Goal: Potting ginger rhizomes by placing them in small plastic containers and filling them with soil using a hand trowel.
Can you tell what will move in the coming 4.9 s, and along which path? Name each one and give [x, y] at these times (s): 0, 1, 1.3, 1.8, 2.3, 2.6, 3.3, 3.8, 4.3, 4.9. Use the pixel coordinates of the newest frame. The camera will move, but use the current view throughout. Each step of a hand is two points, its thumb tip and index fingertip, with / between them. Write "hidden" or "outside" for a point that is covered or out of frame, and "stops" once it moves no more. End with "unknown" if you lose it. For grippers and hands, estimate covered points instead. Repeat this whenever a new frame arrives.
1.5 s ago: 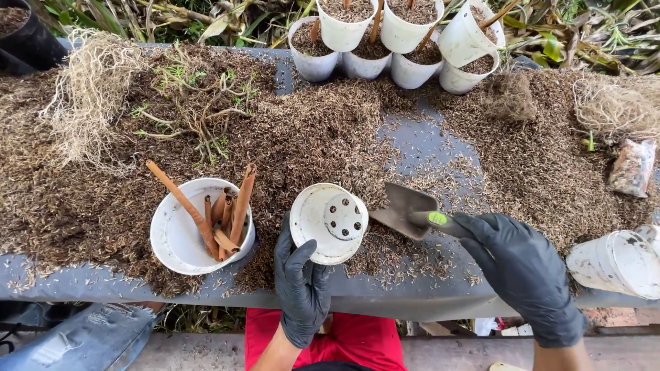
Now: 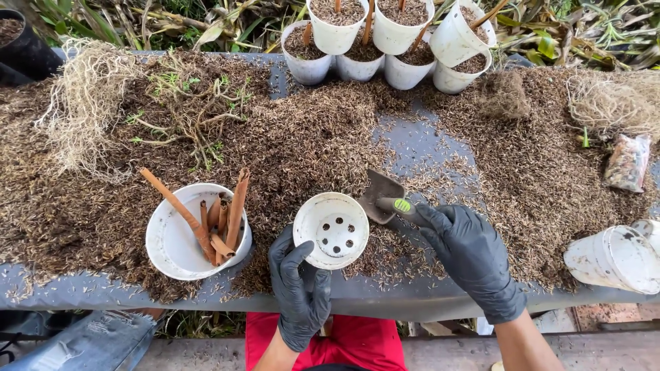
small white plastic pot: [331, 231] [331, 233] [332, 233] [339, 233] [341, 231] [347, 232] [384, 228] [396, 223] [395, 221] [403, 225]
hand trowel with green logo: [394, 203] [404, 202] [444, 207] [469, 231] [468, 232] [468, 233] [465, 234] [467, 233] [489, 230] [485, 235]
left hand: [319, 270]/[309, 244] [318, 273]/[309, 244] [317, 272]/[310, 244] [328, 284]/[318, 242] [334, 273]/[317, 237] [345, 272]/[322, 233] [390, 266]/[364, 241] [400, 253]/[372, 212] [402, 254]/[363, 202] [407, 259]/[376, 205]
right hand: [424, 227]/[422, 199] [434, 240]/[434, 207] [469, 249]/[478, 217] [494, 272]/[499, 236] [494, 274]/[500, 241] [493, 274]/[498, 242] [490, 273]/[497, 239] [491, 273]/[499, 240] [522, 271]/[525, 237] [566, 270]/[527, 227]

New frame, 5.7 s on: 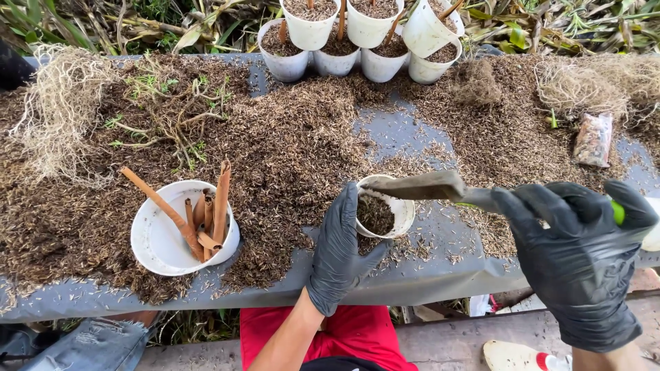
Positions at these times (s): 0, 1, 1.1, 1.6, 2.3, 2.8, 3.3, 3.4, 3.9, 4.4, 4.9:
small white plastic pot: [384, 207] [379, 207] [379, 208] [358, 201] [351, 201] [341, 201] [343, 201] [343, 202] [339, 203] [331, 203] [320, 202]
hand trowel with green logo: [454, 192] [469, 165] [480, 157] [464, 164] [490, 206] [407, 217] [491, 241] [490, 245] [385, 220] [446, 216] [456, 225]
left hand: [390, 238]/[351, 188] [387, 238]/[365, 213] [387, 238]/[365, 213] [368, 234]/[344, 214] [364, 232]/[338, 214] [357, 233]/[330, 217] [358, 233]/[331, 218] [358, 233]/[331, 219] [355, 232]/[328, 220] [350, 233]/[322, 221] [341, 234]/[309, 222]
right hand: [511, 192]/[501, 197] [487, 198]/[491, 164] [494, 191]/[504, 158] [475, 202]/[484, 169] [501, 250]/[507, 209] [432, 265]/[429, 227] [497, 305]/[507, 255] [498, 313]/[506, 263] [400, 273]/[397, 233] [464, 264]/[466, 224] [484, 270]/[483, 234]

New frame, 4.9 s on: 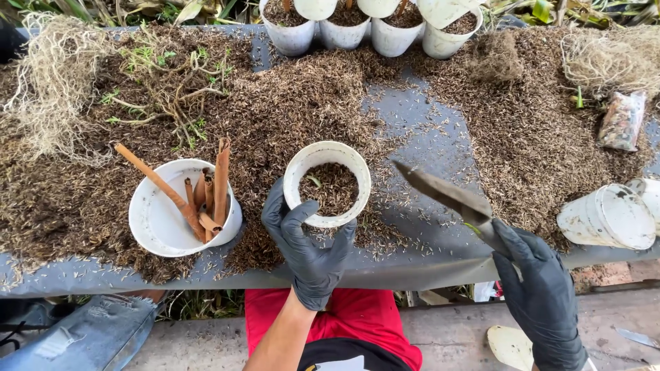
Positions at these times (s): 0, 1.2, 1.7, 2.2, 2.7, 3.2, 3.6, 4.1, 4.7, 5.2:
small white plastic pot: [327, 184] [310, 195] [294, 221] [301, 221] [298, 222] [362, 212] [360, 224] [329, 227] stops
hand trowel with green logo: [469, 211] [454, 258] [392, 192] [462, 232] [402, 184] [476, 183] [489, 203] [438, 202] [370, 180] [407, 181]
left hand: [349, 218]/[315, 205] [331, 227]/[297, 219] [321, 260]/[279, 249] [326, 262]/[285, 247] [325, 260]/[284, 249] [371, 250]/[344, 222] [363, 261]/[341, 235] [334, 260]/[312, 240] [339, 264]/[318, 238] [339, 262]/[317, 236]
right hand: [496, 258]/[497, 221] [503, 276]/[474, 252] [438, 207]/[412, 186] [501, 251]/[483, 226] [434, 200]/[422, 179] [509, 221]/[510, 190] [544, 236]/[540, 207] [486, 221]/[477, 199] [409, 205]/[403, 184] [447, 213]/[445, 193]

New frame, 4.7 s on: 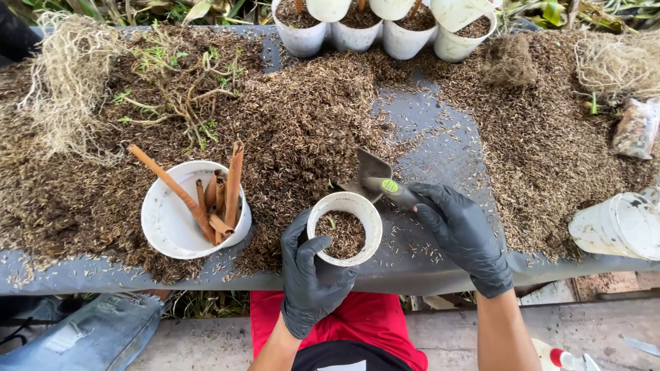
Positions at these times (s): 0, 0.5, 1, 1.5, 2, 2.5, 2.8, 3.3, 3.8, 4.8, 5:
small white plastic pot: [344, 229] [344, 227] [344, 227] [363, 212] [368, 214] [363, 211] [357, 210] [349, 213] [369, 218] [363, 215] [363, 215]
hand trowel with green logo: [381, 181] [417, 183] [420, 188] [473, 211] [445, 215] [431, 193] [463, 187] [493, 163] [471, 152] [456, 179] [392, 160]
left hand: [349, 266]/[329, 239] [349, 264]/[327, 237] [364, 254]/[306, 214] [384, 237]/[327, 195] [389, 242]/[341, 197] [381, 238]/[324, 196] [377, 237]/[316, 189] [369, 238]/[310, 194] [380, 250]/[336, 197] [380, 246]/[323, 191] [379, 246]/[326, 187]
right hand: [419, 207]/[414, 186] [458, 217]/[456, 196] [448, 232]/[457, 200] [526, 247]/[523, 208] [514, 243]/[499, 195] [477, 200]/[528, 227] [525, 201]/[561, 179] [536, 194]/[554, 167] [508, 178]/[518, 152] [503, 202]/[504, 177] [433, 184]/[435, 165]

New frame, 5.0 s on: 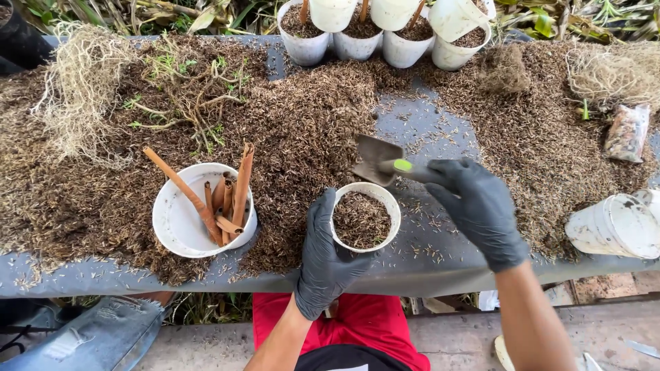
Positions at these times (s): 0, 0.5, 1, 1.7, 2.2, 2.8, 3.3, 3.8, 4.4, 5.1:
small white plastic pot: [365, 217] [358, 215] [361, 214] [363, 214] [362, 215] [360, 212] [359, 209] [357, 211] [351, 211] [361, 212]
hand trowel with green logo: [392, 165] [414, 163] [453, 185] [444, 200] [443, 191] [423, 181] [458, 164] [476, 177] [482, 176] [482, 178]
left hand: [381, 247]/[329, 190] [378, 248]/[324, 188] [377, 242]/[327, 198] [379, 240]/[329, 200] [378, 240]/[330, 200] [370, 237]/[332, 193] [372, 237]/[332, 199] [370, 244]/[333, 204] [366, 247]/[330, 202] [369, 250]/[339, 209]
right hand: [432, 188]/[434, 170] [448, 194]/[457, 174] [497, 217]/[505, 192] [518, 218]/[503, 179] [517, 204]/[492, 150] [482, 159]/[508, 155] [531, 165]/[551, 127] [515, 206]/[530, 186] [510, 215]/[528, 194] [499, 220]/[518, 202]

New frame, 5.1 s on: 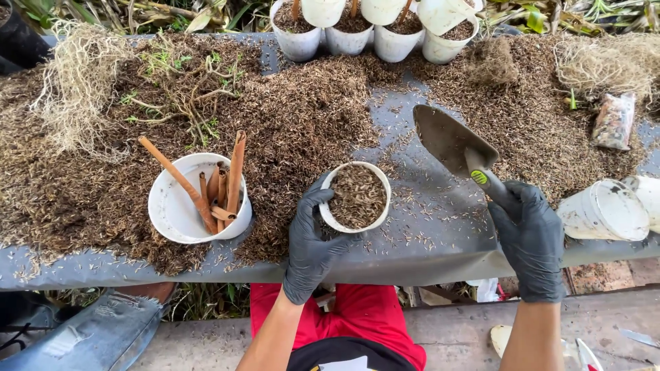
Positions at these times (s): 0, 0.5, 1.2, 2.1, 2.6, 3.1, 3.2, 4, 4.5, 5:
small white plastic pot: [355, 197] [368, 198] stops
hand trowel with green logo: [474, 165] [465, 160] [392, 141] [439, 156] [452, 178] [455, 189] [455, 188] [456, 190] stops
left hand: [363, 234]/[334, 195] [371, 230]/[347, 191] [374, 229]/[342, 181] [373, 229]/[337, 182] [373, 227]/[336, 181] [372, 226]/[339, 180] [372, 227]/[338, 180] [371, 227]/[338, 181] [371, 226]/[342, 180] [370, 228]/[357, 194]
right hand: [491, 206]/[509, 188] [486, 200]/[500, 180] [426, 166]/[425, 146] [480, 191]/[481, 165] [510, 211]/[504, 177] [512, 220]/[507, 184] [510, 217]/[504, 186] [504, 226]/[508, 198] [509, 232]/[509, 200] [509, 231]/[508, 198]

